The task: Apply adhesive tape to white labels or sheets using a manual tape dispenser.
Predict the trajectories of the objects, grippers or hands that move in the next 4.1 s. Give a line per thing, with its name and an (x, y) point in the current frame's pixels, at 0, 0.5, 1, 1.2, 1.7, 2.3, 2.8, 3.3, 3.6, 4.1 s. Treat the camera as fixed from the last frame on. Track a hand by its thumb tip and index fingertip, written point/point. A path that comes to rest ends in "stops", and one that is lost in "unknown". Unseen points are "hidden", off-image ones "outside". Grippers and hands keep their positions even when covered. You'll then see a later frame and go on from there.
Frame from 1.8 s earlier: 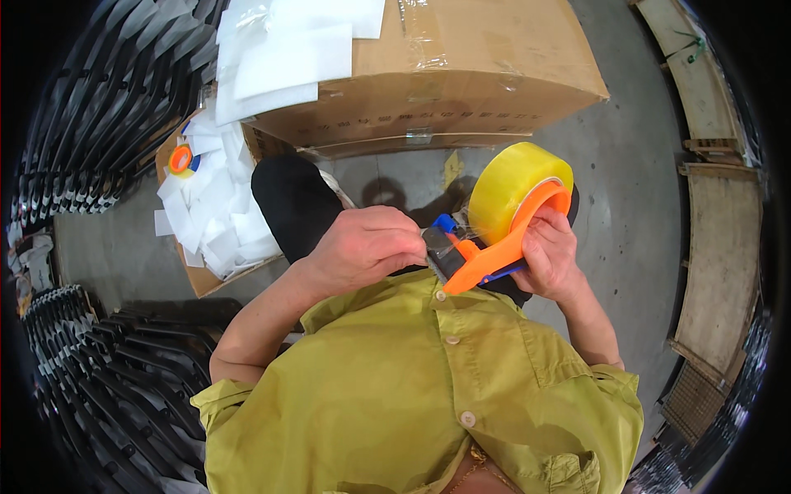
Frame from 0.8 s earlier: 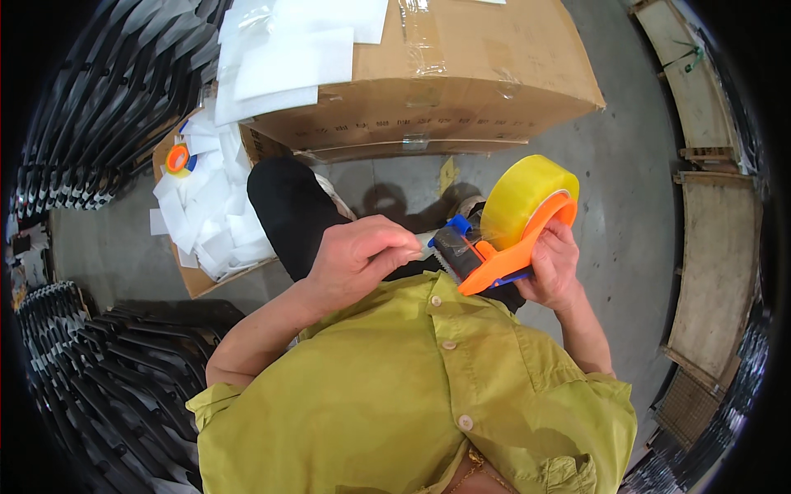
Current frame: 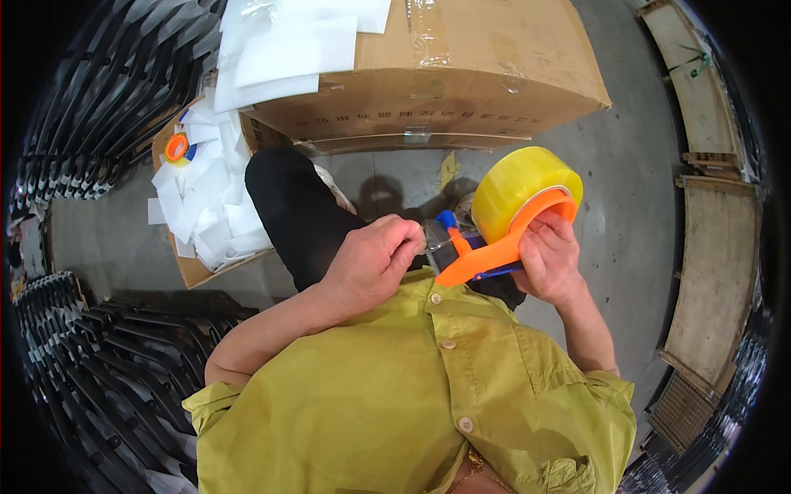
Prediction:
orange and blue tape dispenser with yellow tape roll: (509, 222) (507, 218) (514, 212) (516, 211) (527, 208) (516, 218) (504, 234) (512, 235) (511, 234) (503, 238)
left hand: (414, 245)/(412, 246) (416, 243)/(411, 237) (410, 239)/(407, 241) (407, 239)/(402, 238) (401, 211)/(390, 210) (429, 251)/(434, 234) (420, 272)/(418, 259) (392, 258)/(383, 250) (419, 269)/(419, 252) (422, 283)/(419, 272)
right hand: (523, 248)/(516, 230) (517, 246)/(510, 224) (519, 246)/(521, 221) (520, 246)/(523, 221) (523, 244)/(529, 217) (511, 247)/(519, 228) (502, 268)/(510, 238) (515, 259)/(517, 240) (518, 257)/(518, 238) (511, 261)/(511, 245)

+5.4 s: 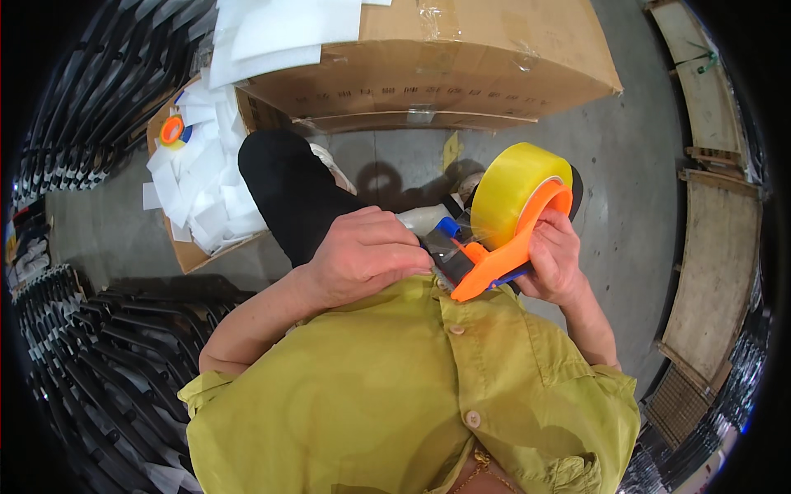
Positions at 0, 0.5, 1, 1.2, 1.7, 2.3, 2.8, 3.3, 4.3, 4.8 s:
orange and blue tape dispenser with yellow tape roll: (507, 225) (501, 230) (511, 226) (510, 226) (503, 232) (520, 220) (533, 201) (529, 197) (521, 230) (526, 243)
left hand: (423, 270)/(425, 261) (411, 272)/(412, 266) (401, 253)/(404, 243) (414, 263)/(422, 248) (414, 273)/(421, 272) (387, 239)/(386, 233) (410, 190)/(415, 189) (402, 210)/(404, 202) (488, 189)/(493, 171) (483, 201)/(481, 198)
right hand: (506, 262)/(516, 235) (504, 267)/(514, 239) (506, 263)/(521, 232) (519, 249)/(519, 232) (502, 268)/(513, 240) (518, 256)/(520, 228) (525, 239)/(523, 207) (535, 235)/(519, 206) (564, 201)/(512, 186) (557, 205)/(510, 183)

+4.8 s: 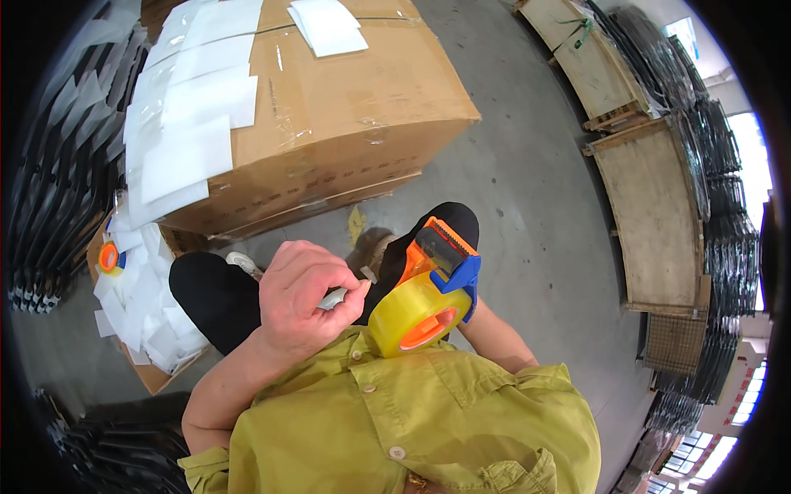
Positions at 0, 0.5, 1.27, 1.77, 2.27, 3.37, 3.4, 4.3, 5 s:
orange and blue tape dispenser with yellow tape roll: (428, 293) (430, 288) (422, 308) (422, 301) (425, 302) (425, 301) (425, 301) (436, 247) (439, 247)
left hand: (357, 282)/(347, 284) (356, 253)/(350, 243) (405, 251)/(424, 241) (413, 241)/(427, 233) (413, 245)/(424, 237) (420, 236)/(422, 231) (420, 237)/(422, 231) (345, 287)/(331, 294) (418, 280)/(407, 231)
right hand: (444, 250)/(397, 246) (438, 247)/(400, 239) (443, 281)/(395, 271) (442, 290)/(395, 279) (445, 290)/(397, 277) (448, 293)/(401, 279) (447, 293)/(401, 278) (429, 284)/(434, 258) (418, 283)/(433, 259)

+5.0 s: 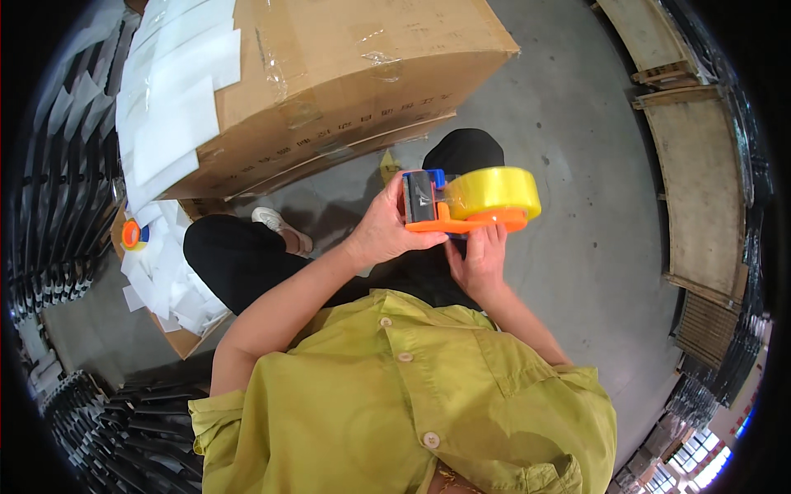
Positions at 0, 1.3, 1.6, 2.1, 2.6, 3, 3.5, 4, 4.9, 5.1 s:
orange and blue tape dispenser with yellow tape roll: (472, 201) (458, 218) (457, 220) (457, 217) (454, 220) (455, 218) (461, 217) (464, 216) (471, 214) (473, 216)
left hand: (445, 240)/(433, 182) (390, 202)/(390, 203) (395, 205)/(389, 208) (392, 197)/(390, 201) (391, 209)/(385, 211) (388, 200)/(389, 206) (358, 178)/(361, 198) (373, 189)/(376, 179) (376, 189)/(374, 185) (379, 193)/(372, 181)
right hand: (449, 240)/(466, 214) (484, 259)/(481, 235) (483, 260)/(483, 237) (483, 255)/(484, 235) (478, 259)/(481, 237) (478, 257)/(481, 235) (488, 254)/(489, 234) unknown

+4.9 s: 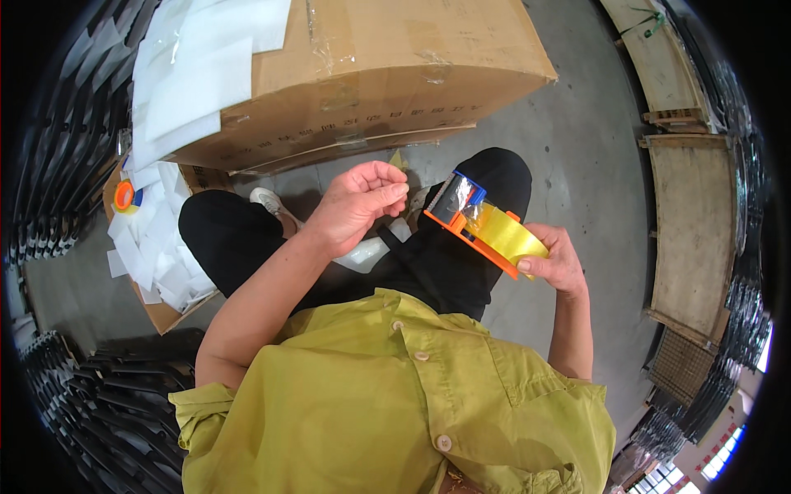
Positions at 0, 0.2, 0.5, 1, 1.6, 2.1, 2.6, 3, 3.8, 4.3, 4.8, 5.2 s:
left hand: (402, 186)/(399, 183) (403, 192)/(397, 178) (410, 183)/(409, 176) (329, 180)/(377, 231) (428, 208)/(428, 201) (422, 205)/(416, 208) (420, 206)/(419, 208) (418, 205)/(415, 208) (414, 200)/(410, 204) (418, 202)/(418, 209) (421, 198)/(419, 199) (422, 192)/(420, 194)

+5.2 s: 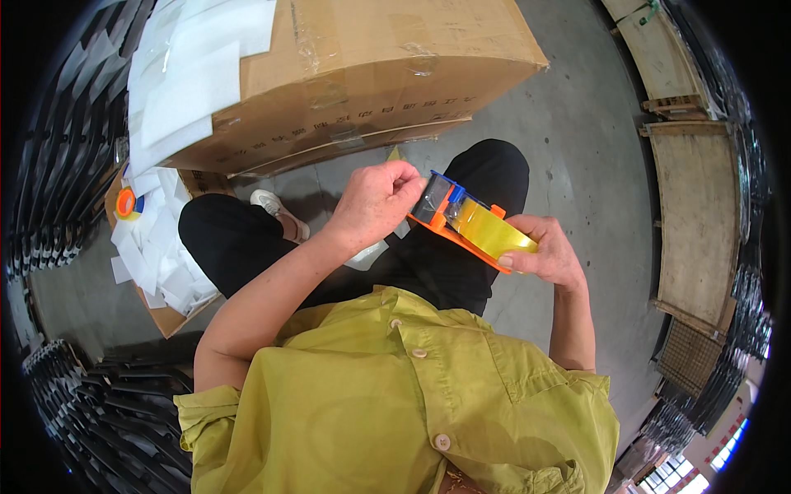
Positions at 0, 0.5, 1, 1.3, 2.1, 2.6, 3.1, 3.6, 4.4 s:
orange and blue tape dispenser with yellow tape roll: (473, 222) (473, 224) (473, 224) (473, 224) (473, 223) (474, 222) (476, 222) (490, 227) (436, 187)
left hand: (416, 185)/(414, 187) (413, 187)/(414, 189) (420, 181)/(415, 184) (419, 178)/(419, 184) (410, 190)/(409, 194) (406, 209)/(400, 215) (405, 204)/(406, 211) (440, 256)/(457, 170) (451, 226)/(425, 164)
right hand: (502, 261)/(498, 239) (500, 263)/(499, 241) (499, 264)/(497, 241) (500, 263)/(498, 241) (500, 261)/(497, 239) (501, 261)/(498, 240) (505, 259)/(500, 239) (540, 200)/(495, 195) (418, 251)/(427, 217)

